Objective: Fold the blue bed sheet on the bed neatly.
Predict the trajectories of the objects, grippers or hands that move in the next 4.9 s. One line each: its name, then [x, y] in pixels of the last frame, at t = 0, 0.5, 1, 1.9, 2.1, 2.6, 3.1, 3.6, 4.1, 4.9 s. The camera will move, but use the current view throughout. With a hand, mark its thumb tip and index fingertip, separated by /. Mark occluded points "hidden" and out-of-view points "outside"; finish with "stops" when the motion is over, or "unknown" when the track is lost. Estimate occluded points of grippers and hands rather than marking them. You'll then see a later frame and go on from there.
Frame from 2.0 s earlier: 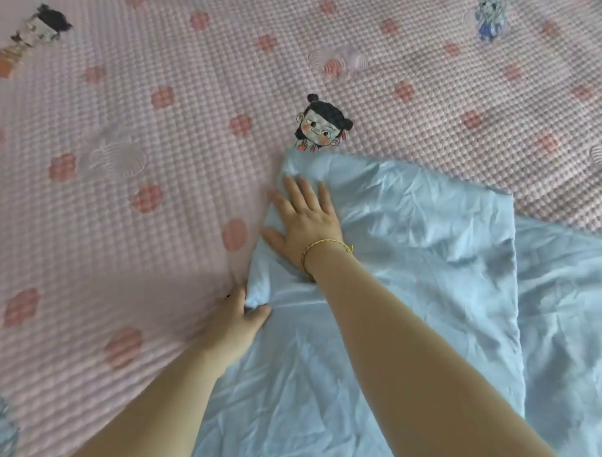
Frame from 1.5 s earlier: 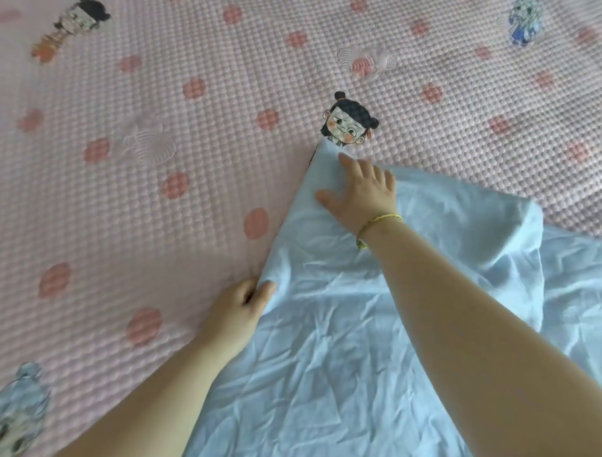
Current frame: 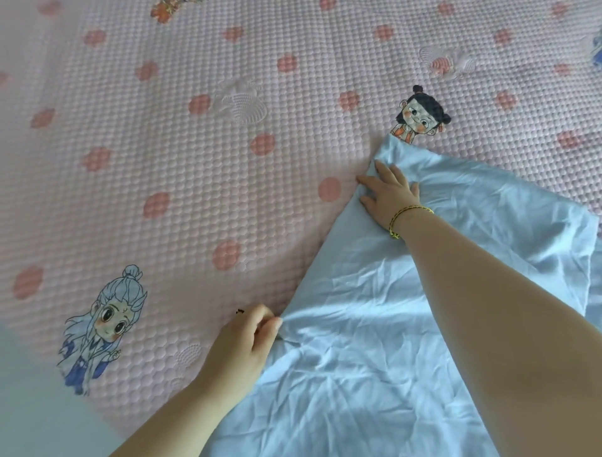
light blue bed sheet: [414, 325] [427, 358] [423, 386] [449, 402] [467, 448] [433, 409] outside outside outside outside
left hand: [284, 312]/[274, 335] [258, 386]/[245, 414] outside [282, 401]/[276, 377] [299, 412]/[299, 402] [247, 448]/outside outside outside outside outside
right hand: [362, 192]/[356, 171] [372, 243]/[372, 212] [372, 271]/[376, 235] [381, 375]/[404, 335] [390, 324]/[413, 303] [347, 276]/[359, 244] outside outside outside outside

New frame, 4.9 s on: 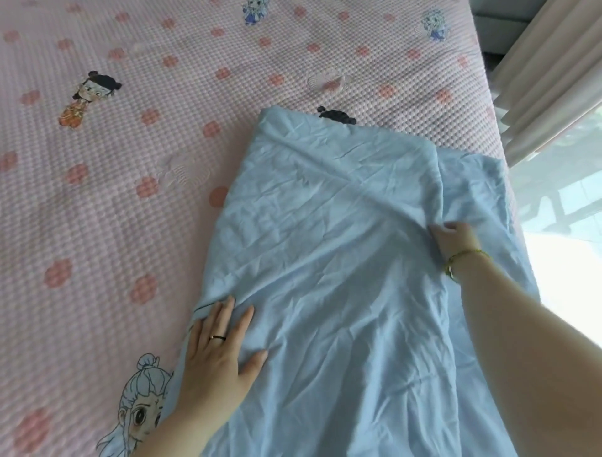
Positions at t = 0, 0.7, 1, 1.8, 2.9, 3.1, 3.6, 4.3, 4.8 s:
light blue bed sheet: [348, 287] [381, 327] [370, 345] [366, 350] [365, 328] [367, 326] [365, 327] [386, 297] [342, 279]
left hand: [264, 332]/[250, 312] [214, 387]/[201, 409] [182, 443]/outside [237, 304]/[247, 270] [269, 353]/[264, 309] [271, 351]/[266, 308] [265, 353]/[257, 311] [465, 386]/[429, 336] [399, 315]/[402, 317]
right hand: [426, 224]/[431, 230] [473, 387]/[481, 376] outside/[273, 443] outside outside outside outside [575, 417]/[591, 435] [440, 381]/[404, 362]

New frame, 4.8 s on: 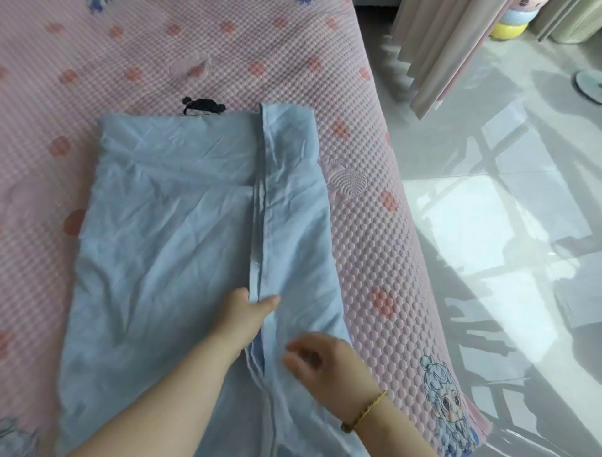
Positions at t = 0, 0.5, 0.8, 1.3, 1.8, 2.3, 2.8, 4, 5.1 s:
light blue bed sheet: [207, 278] [200, 258] [211, 245] [196, 238] [204, 287] [205, 325] outside [254, 235] [246, 237]
left hand: [278, 296]/[274, 299] [240, 229]/[239, 222] [268, 155]/[243, 131] [258, 191]/[252, 161] [249, 315]/[259, 282] [102, 456]/[58, 429] outside [187, 179]/[150, 160] [174, 187]/[171, 196]
right hand: [281, 359]/[274, 344] [264, 258]/[278, 234] [261, 249]/[271, 229] [267, 254]/[277, 228] [307, 377]/[328, 321] [312, 446]/[320, 430] outside [342, 197]/[363, 199] [330, 216]/[338, 223]

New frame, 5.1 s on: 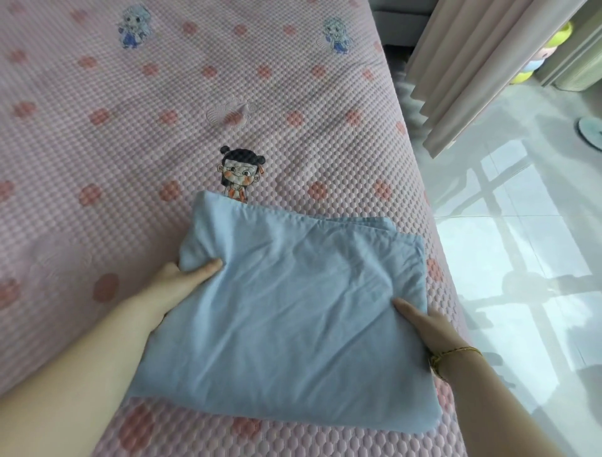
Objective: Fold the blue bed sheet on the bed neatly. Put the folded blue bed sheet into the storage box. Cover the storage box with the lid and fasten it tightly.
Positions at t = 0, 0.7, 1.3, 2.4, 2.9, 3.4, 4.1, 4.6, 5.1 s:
light blue bed sheet: [296, 316] [40, 418] hidden hidden outside outside outside stops
right hand: [387, 297]/[392, 301] [241, 261]/[254, 226] unknown

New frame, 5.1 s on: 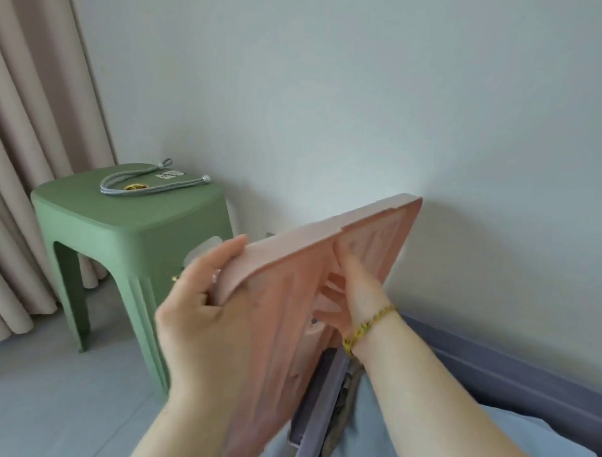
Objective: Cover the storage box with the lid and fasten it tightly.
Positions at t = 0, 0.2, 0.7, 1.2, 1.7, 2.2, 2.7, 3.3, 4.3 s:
pink storage box lid: [296, 320] [323, 273] [366, 353] [441, 404] [437, 425] [480, 445] outside outside outside
left hand: [249, 263]/[262, 245] [350, 265]/[339, 194] outside outside outside [336, 340]/[313, 325] [331, 352]/[312, 353] [348, 364]/[333, 351] outside
right hand: [328, 246]/[315, 266] [392, 205]/[367, 221] [547, 305]/[524, 318] outside outside outside outside outside outside

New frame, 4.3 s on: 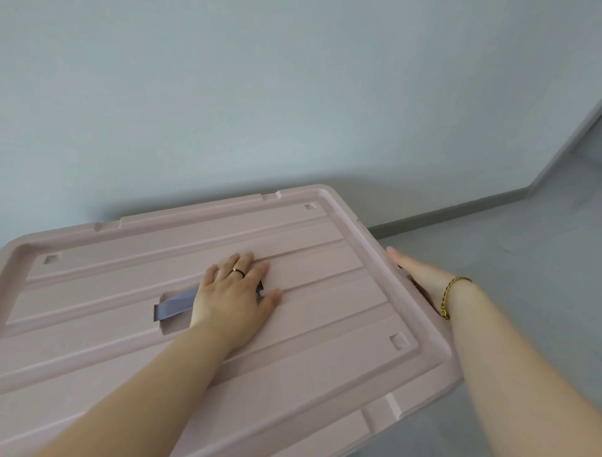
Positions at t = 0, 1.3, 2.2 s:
pink storage box lid: [198, 325] [217, 309] [186, 312]
left hand: [285, 282]/[269, 245] outside outside
right hand: [373, 246]/[375, 273] [53, 307]/[61, 295] [5, 323]/[18, 290]

